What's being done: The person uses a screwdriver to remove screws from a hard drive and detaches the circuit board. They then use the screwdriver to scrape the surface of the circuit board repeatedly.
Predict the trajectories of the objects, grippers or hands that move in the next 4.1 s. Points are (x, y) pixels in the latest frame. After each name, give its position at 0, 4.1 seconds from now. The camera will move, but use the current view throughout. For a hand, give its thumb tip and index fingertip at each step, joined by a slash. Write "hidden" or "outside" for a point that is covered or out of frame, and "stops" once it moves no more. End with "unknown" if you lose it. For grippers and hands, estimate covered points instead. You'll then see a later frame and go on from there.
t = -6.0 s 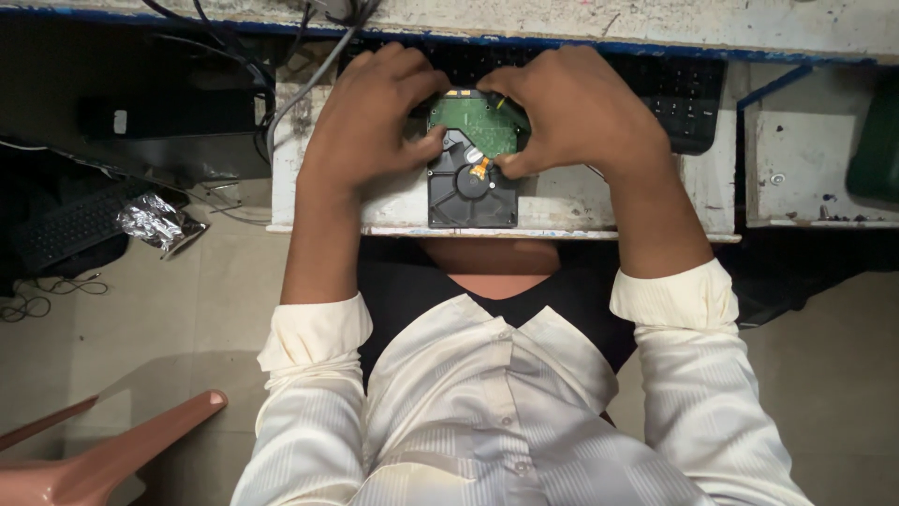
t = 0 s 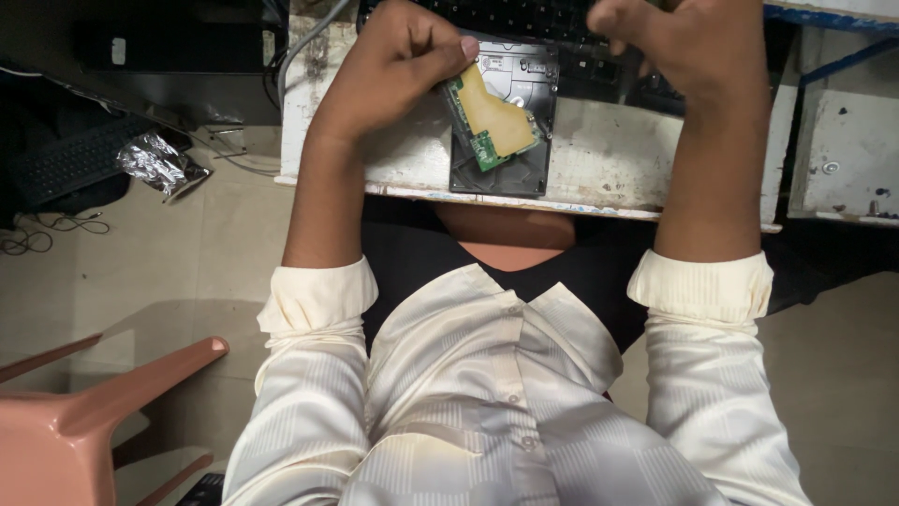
green circuit board: (490, 118) (471, 112)
yellow foam pad: (492, 114) (473, 110)
left hand: (481, 44)/(438, 83) (478, 15)/(435, 63)

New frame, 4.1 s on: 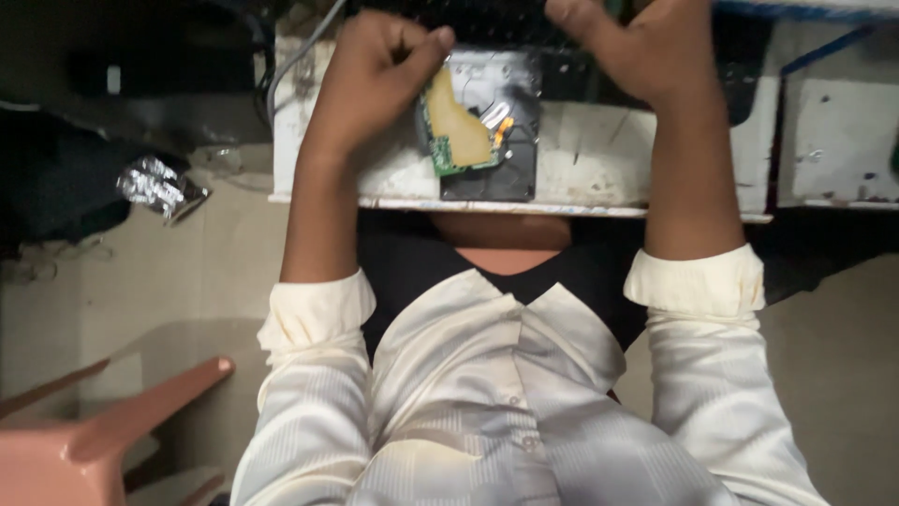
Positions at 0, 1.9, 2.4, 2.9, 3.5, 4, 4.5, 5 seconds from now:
green circuit board: (457, 124) hidden hidden (404, 90) (497, 84) (470, 85) (494, 72) (502, 66)
yellow foam pad: (458, 121) hidden hidden (404, 85) (500, 78) (475, 72) (498, 64) (505, 56)
right hand: (569, 6)/(595, 21) (438, 93)/(460, 62) unknown

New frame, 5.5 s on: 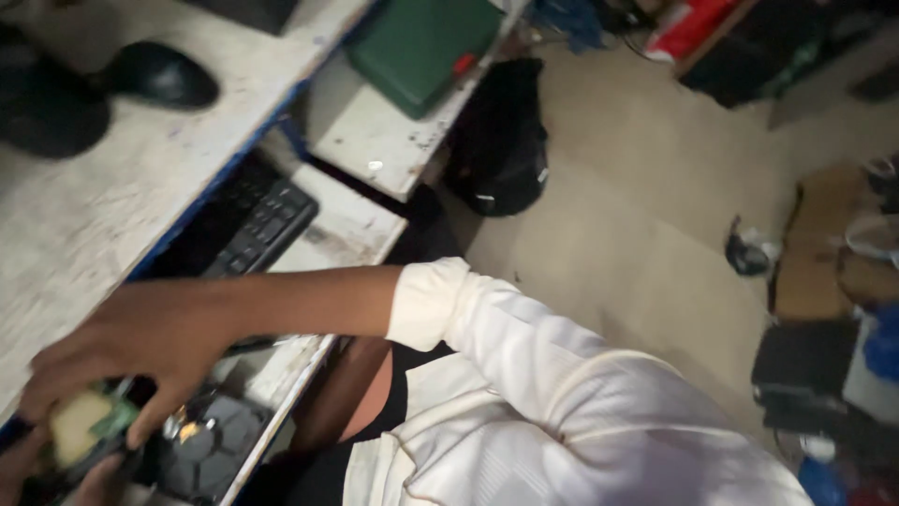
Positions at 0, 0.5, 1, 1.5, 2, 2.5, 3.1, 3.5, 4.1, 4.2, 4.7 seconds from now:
green circuit board: (87, 426) (92, 425) (58, 430) (44, 434) (11, 441) (9, 449) outside (4, 438) (8, 433) (9, 433) (39, 443)
yellow foam pad: (77, 423) (79, 422) (50, 424) (34, 430) (24, 451) (2, 472) (31, 487) (41, 477) (37, 470) (36, 469) (39, 454)
left hand: (129, 414)/(72, 395) (118, 429)/(55, 418) (107, 451)/(23, 442) (86, 464)/(1, 467) (52, 466)/outside (52, 461)/outside (31, 499)/outside (37, 495)/outside (28, 505)/outside (29, 502)/outside (44, 454)/outside
right hand: (125, 479)/outside (132, 471)/outside (137, 425)/(11, 404) (117, 423)/(7, 417) (57, 426)/outside (64, 430)/(9, 441) (59, 435)/outside (74, 424)/(15, 423) (90, 407)/(38, 406) (90, 405)/(40, 404) (94, 436)/(42, 407)

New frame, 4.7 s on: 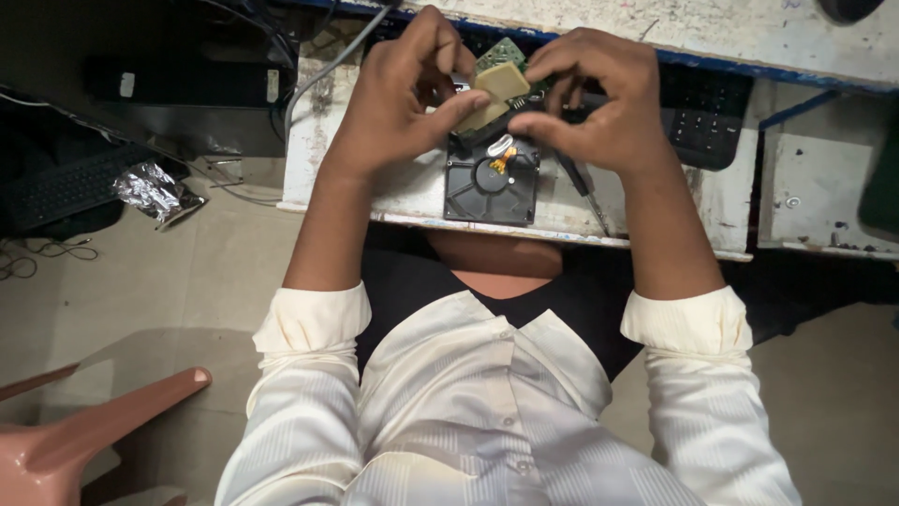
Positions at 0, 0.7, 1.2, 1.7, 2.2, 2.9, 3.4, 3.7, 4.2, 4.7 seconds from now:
green circuit board: (500, 87) (540, 92) outside outside outside outside outside outside stops
yellow foam pad: (493, 93) (537, 84) outside outside outside outside outside outside outside outside
black precision screwdriver with yellow ring: (579, 180) (579, 180) (579, 180) (579, 180) (579, 180) (563, 166) outside outside outside outside
left hand: (490, 95)/(444, 69) (517, 129)/(515, 65) (597, 16)/outside outside outside outside outside outside (545, 0)/outside (545, 3)/outside
right hand: (508, 123)/(532, 73) (562, 43)/(581, 21) outside outside outside (570, 137)/(594, 125) outside outside outside outside

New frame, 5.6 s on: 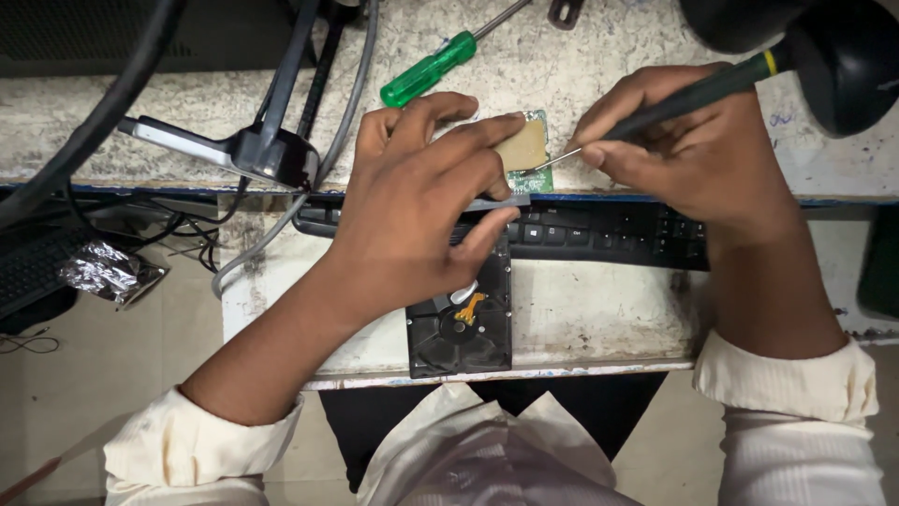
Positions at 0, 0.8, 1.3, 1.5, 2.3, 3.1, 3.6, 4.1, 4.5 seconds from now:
black precision screwdriver with yellow ring: (666, 108) (663, 112) (663, 115) (669, 112) (671, 121) stops

